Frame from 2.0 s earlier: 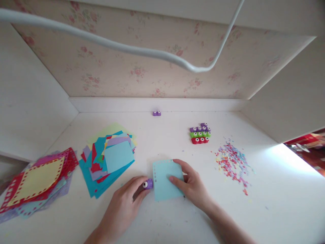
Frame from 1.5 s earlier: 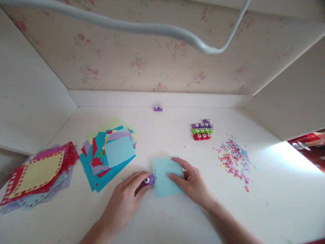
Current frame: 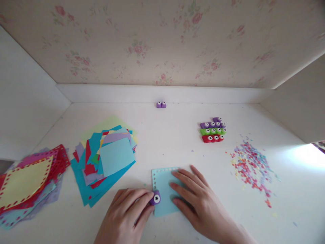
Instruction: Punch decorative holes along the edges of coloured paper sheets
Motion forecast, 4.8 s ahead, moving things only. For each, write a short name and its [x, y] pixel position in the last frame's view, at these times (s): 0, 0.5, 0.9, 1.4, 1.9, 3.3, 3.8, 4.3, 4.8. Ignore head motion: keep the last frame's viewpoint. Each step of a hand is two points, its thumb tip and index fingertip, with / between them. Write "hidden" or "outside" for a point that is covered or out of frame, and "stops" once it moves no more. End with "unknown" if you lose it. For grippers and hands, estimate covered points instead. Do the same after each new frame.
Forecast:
purple craft punch: [155, 198] [156, 197] [155, 197] [155, 197] [156, 199] [204, 131] [212, 120] stops
purple craft punch: [164, 104] [164, 104] [164, 104] [164, 104] [164, 104] [164, 104] [164, 104] [164, 104] [164, 112]
left hand: [150, 204]/[155, 195] [149, 203]/[157, 197] [150, 204]/[155, 196] [154, 202]/[156, 190] [156, 193]/[155, 201] [146, 204]/[147, 187] [147, 201]/[152, 191] [145, 202]/[152, 201] [139, 200]/[147, 198]
right hand: [179, 199]/[169, 187] [179, 199]/[170, 187] [179, 199]/[170, 187] [179, 199]/[169, 187] [177, 201]/[170, 188] [207, 132]/[204, 131] [215, 117]/[213, 118] [169, 110]/[169, 103] [163, 116]/[162, 111]

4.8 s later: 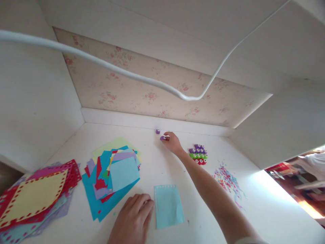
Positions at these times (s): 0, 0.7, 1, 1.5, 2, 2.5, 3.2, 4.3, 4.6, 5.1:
light blue paper sheet with punched edges: [169, 205] [169, 205] [177, 198] [174, 202] stops
purple craft punch: [164, 138] [154, 203] [157, 204] [157, 205] [161, 209] [162, 208] [162, 208] [147, 214] [149, 218] [191, 154]
left hand: [149, 208]/[154, 208] [154, 209]/[156, 197] [155, 209]/[157, 197] [157, 211]/[158, 198] [158, 215]/[162, 202] [158, 214]/[162, 205] [160, 215]/[160, 200] [149, 217]/[148, 208] [148, 225]/[150, 212] [151, 205]/[149, 193]
right hand: [163, 141]/[163, 137] [172, 208]/[170, 185] [179, 198]/[178, 183] [176, 201]/[176, 184] [176, 203]/[177, 181] [175, 207]/[170, 197] [175, 209]/[169, 197] [178, 213]/[173, 201] [171, 225]/[162, 208] [191, 157]/[190, 154]

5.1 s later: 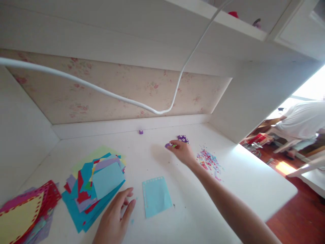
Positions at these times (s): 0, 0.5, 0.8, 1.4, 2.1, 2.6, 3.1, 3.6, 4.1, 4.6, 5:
light blue paper sheet with punched edges: [156, 196] [156, 196] [156, 196] [156, 196] [156, 196] [157, 193] [158, 188] [157, 189] [158, 187] [157, 189] [153, 190]
purple craft punch: [169, 146] [176, 138] stops
purple craft punch: [141, 131] [141, 131] [141, 131] [138, 133] [138, 203] [138, 203] [139, 201] [141, 203] [141, 202] [142, 202] [144, 204]
left hand: [134, 200]/[133, 191] [135, 201]/[136, 196] [135, 202]/[137, 196] [134, 202]/[137, 197] [140, 208]/[134, 188] [141, 206]/[142, 197] [138, 206]/[139, 194] [141, 207]/[143, 196] [141, 206]/[143, 197] [142, 207]/[144, 197] [143, 212]/[143, 199]
right hand: [169, 148]/[169, 146] [177, 137]/[177, 136] [167, 132]/[168, 131] [136, 135]/[137, 133] [144, 211]/[135, 194] [162, 191]/[158, 181] [162, 183]/[163, 169] [162, 184]/[163, 170] [162, 183]/[163, 169] [161, 184]/[162, 171] [162, 191]/[160, 176]

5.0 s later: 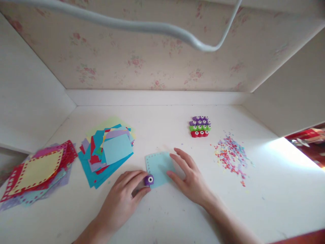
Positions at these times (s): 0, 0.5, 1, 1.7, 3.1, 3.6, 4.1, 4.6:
purple craft punch: [149, 180] [150, 179] [150, 179] [150, 178] [124, 185] [148, 188] [184, 123] [189, 118]
left hand: [148, 187]/[149, 175] [146, 185]/[150, 177] [145, 183]/[150, 177] [147, 183]/[149, 175] [124, 187]/[125, 180] [148, 191]/[149, 176] [140, 178]/[141, 169] [139, 175]/[144, 172]
right hand: [170, 172]/[169, 156] [166, 178]/[161, 169] [167, 179]/[161, 169] [167, 178]/[161, 169] [165, 180]/[161, 170] [155, 201]/[143, 190] [187, 125]/[184, 124] [191, 115]/[190, 116]

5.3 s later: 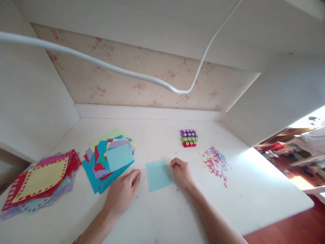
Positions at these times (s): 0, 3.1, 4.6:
stack of coloured paper sheets: [113, 155] hidden [129, 159]
small plain light blue paper sheet: [120, 157] hidden [126, 162]
right hand: [176, 167]/[171, 167] [172, 169]/[164, 171] [135, 154]/[136, 149]

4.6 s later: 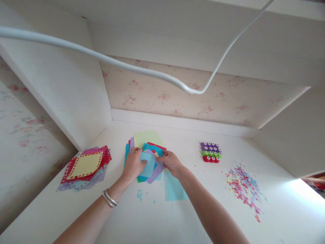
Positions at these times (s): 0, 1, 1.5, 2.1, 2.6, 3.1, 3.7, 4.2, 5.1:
stack of coloured paper sheets: [150, 163] [138, 179] [139, 178] [136, 163] [138, 160] [141, 158] [141, 157] stops
red paper sheet: [158, 146] [144, 159] [145, 156] [151, 144] [145, 149] [142, 151] [146, 149] [144, 140] [134, 141]
small plain light blue paper sheet: [147, 164] [139, 174] [134, 180] [132, 167] [134, 163] [141, 160] [143, 159] [146, 158] [157, 163]
left hand: [145, 160]/[145, 151] [128, 180]/[128, 180] [133, 173]/[133, 171] [131, 164]/[131, 162] [132, 161]/[131, 160] [139, 158]/[133, 150] [139, 161]/[136, 159] [140, 159]/[139, 156] [141, 163]/[138, 154]
right hand: [156, 158]/[157, 154] [155, 158]/[157, 151] [155, 162]/[154, 153] [158, 156]/[163, 142] [155, 162]/[150, 151] [148, 159]/[151, 149] [149, 159]/[147, 151] [155, 160]/[155, 157] [165, 160]/[165, 159]

